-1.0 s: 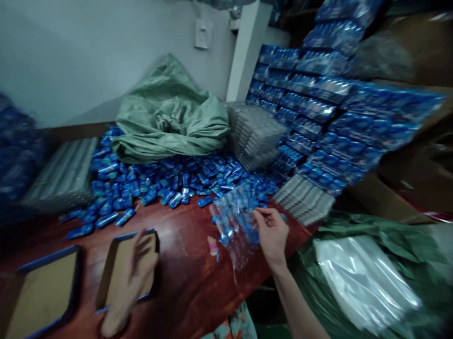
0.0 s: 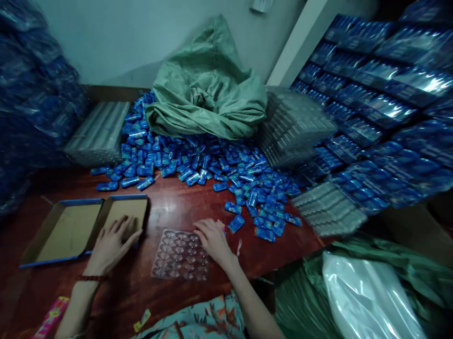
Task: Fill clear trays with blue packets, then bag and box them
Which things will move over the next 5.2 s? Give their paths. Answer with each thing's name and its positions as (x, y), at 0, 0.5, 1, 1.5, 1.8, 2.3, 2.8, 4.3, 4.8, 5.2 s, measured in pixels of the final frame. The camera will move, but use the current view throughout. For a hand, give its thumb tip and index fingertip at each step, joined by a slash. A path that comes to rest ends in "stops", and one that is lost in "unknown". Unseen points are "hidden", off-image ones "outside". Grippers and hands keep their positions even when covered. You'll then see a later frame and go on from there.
clear plastic tray: (181, 254) (181, 254) (181, 254) (181, 254) (181, 254) (181, 254) (181, 254) (190, 235) (192, 239) (192, 237)
blue packet: hidden (240, 216) (223, 201) (174, 220) (165, 229) (166, 230) (174, 230) (187, 211) stops
blue packet: hidden hidden (247, 200) (231, 202) (218, 216) (188, 234) (185, 232) (198, 210) stops
blue packet: hidden hidden hidden hidden hidden hidden hidden (170, 230) (187, 226) (188, 225)
left hand: (137, 231)/(136, 220) (240, 227)/(242, 220) (222, 208)/(223, 205) (170, 220)/(165, 214) (164, 231)/(160, 225) (171, 238)/(174, 232) (172, 242)/(183, 236) (167, 233)/(167, 232) (181, 234)/(188, 230) (191, 230)/(194, 226)
right hand: (203, 229)/(195, 224) (237, 207)/(230, 198) (246, 196)/(245, 193) (237, 211)/(235, 201) (225, 221)/(223, 215) (202, 241)/(194, 233) (203, 243)/(189, 234) (212, 233)/(208, 224) (205, 230)/(193, 225) (205, 230)/(194, 220)

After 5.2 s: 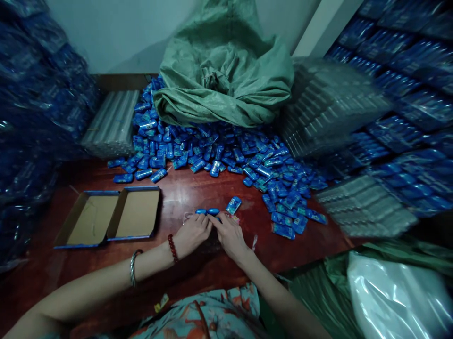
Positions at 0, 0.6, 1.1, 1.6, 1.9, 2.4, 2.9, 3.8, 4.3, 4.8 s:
blue packet: hidden hidden hidden hidden hidden hidden (186, 174) (203, 223) stops
blue packet: (234, 204) (234, 204) (234, 204) (234, 204) (234, 204) (235, 205) (244, 217) (214, 225) stops
left hand: (204, 225)/(208, 221) (204, 226)/(208, 220) (192, 225)/(203, 221) (192, 225)/(198, 222) (193, 220)/(198, 217) (198, 177)/(196, 176) (188, 178)/(189, 167) (201, 232)/(206, 228) (195, 226)/(202, 222) (201, 229)/(207, 220)
right hand: (219, 225)/(207, 214) (217, 224)/(208, 214) (213, 221)/(208, 214) (217, 221)/(206, 214) (214, 220)/(206, 214) (235, 203)/(241, 193) (247, 214)/(252, 211) (215, 230)/(206, 223) (272, 216)/(279, 206) (231, 202)/(234, 191)

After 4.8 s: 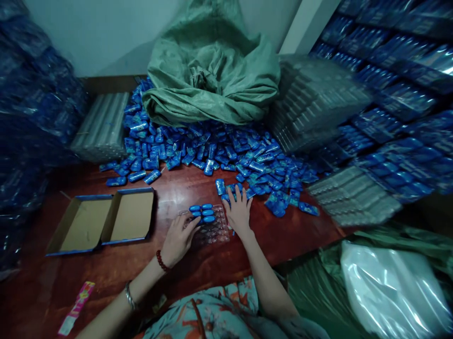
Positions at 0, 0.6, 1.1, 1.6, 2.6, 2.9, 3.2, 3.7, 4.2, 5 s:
blue packet: (220, 186) (210, 183) (179, 183) (187, 231) (196, 227) stops
blue packet: hidden hidden (231, 191) (212, 229) (206, 225) stops
blue packet: hidden hidden (227, 203) (227, 203) (227, 203) (233, 202) (213, 214) (176, 236) (195, 235) (192, 233)
blue packet: (276, 207) (276, 207) (276, 207) (276, 207) (276, 207) (276, 207) (270, 222) (242, 239) (205, 234) (204, 232)
left hand: (196, 227)/(201, 219) (214, 183)/(212, 174) (178, 187)/(177, 187) (181, 236)/(182, 229) (192, 234)/(197, 226) (232, 204)/(229, 200) (236, 203)/(243, 197) (175, 238)/(173, 230) (191, 242)/(199, 238) (183, 239)/(198, 226)
right hand: (225, 199)/(228, 188) (222, 194)/(218, 189) (230, 198)/(226, 190) (219, 235)/(205, 228) unknown

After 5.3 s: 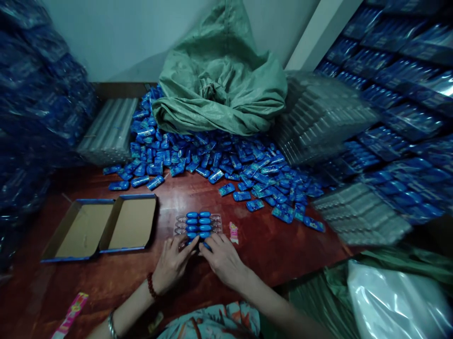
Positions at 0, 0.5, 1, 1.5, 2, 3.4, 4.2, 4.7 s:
clear plastic tray: (198, 233) (198, 233) (198, 233) (198, 233) (198, 233) (213, 231) stops
blue packet: (191, 242) (200, 247) stops
blue packet: (205, 244) (213, 248) stops
blue packet: (226, 189) (201, 196) (166, 206) (180, 259) (188, 255) (202, 256) stops
blue packet: (241, 196) (225, 191) (243, 227) (221, 259) (206, 256) (216, 260) stops
blue packet: hidden hidden hidden hidden hidden hidden (236, 192) (198, 208)
blue packet: hidden hidden hidden hidden hidden hidden (272, 225) (233, 217)
left hand: (186, 248)/(198, 237) (214, 181)/(224, 174) (171, 211)/(173, 198) (176, 265)/(179, 248) (184, 267)/(195, 255) (200, 243)/(207, 230) (230, 196)/(239, 193) (197, 211)/(200, 206)
right hand: (203, 252)/(200, 247) (231, 190)/(222, 185) (242, 231)/(236, 219) (225, 259)/(226, 243) (216, 262)/(203, 255) (272, 241)/(265, 229) (273, 230)/(274, 222) (248, 222)/(231, 214)

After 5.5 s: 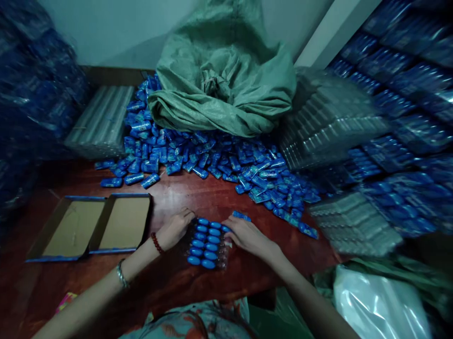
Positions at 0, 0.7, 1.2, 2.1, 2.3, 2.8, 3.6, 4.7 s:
blue packet: (192, 219) (186, 232) stops
blue packet: (226, 229) (224, 239) stops
blue packet: hidden hidden (179, 203) (158, 225) (173, 237) (186, 234) (185, 232) (186, 236)
blue packet: hidden hidden (220, 208) (251, 256) (237, 255) (226, 244) stops
blue packet: hidden hidden (185, 211) (168, 229) (168, 229) (168, 229) (168, 229) (178, 249)
blue packet: hidden hidden hidden (241, 221) (241, 221) (241, 221) (241, 221) (238, 253)
left hand: (189, 224)/(197, 222) (218, 172)/(220, 160) (180, 207)/(183, 195) (156, 231)/(154, 220) (165, 243)/(168, 236) (182, 242)/(193, 235) (181, 238)/(192, 231) (171, 253)/(174, 247)
right hand: (231, 229)/(223, 224) (225, 190)/(229, 171) (223, 211)/(219, 195) (256, 259)/(252, 249) (242, 259)/(241, 252) (240, 251)/(230, 245) (230, 248)/(225, 238) (242, 259)/(241, 251)

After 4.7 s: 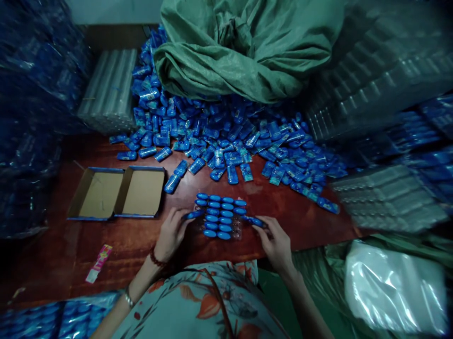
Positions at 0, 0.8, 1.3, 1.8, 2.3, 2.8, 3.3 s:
blue packet: (253, 221) (240, 217) stops
blue packet: (172, 184) (172, 184) (176, 190) (170, 213) (196, 221) stops
blue packet: (232, 174) (232, 174) (241, 178) (250, 230) (241, 226) (238, 223) (240, 222)
left hand: (187, 219)/(190, 214) (180, 201)/(187, 192) (170, 194)/(173, 189) (171, 217)/(172, 208) (189, 227)/(197, 217) (195, 227)/(205, 220) (215, 176)/(210, 170)
right hand: (257, 227)/(255, 220) (247, 205)/(241, 198) (240, 183)/(243, 179) (254, 234)/(255, 229) (252, 233)/(238, 231) (239, 229)/(233, 224) (243, 171)/(251, 162)

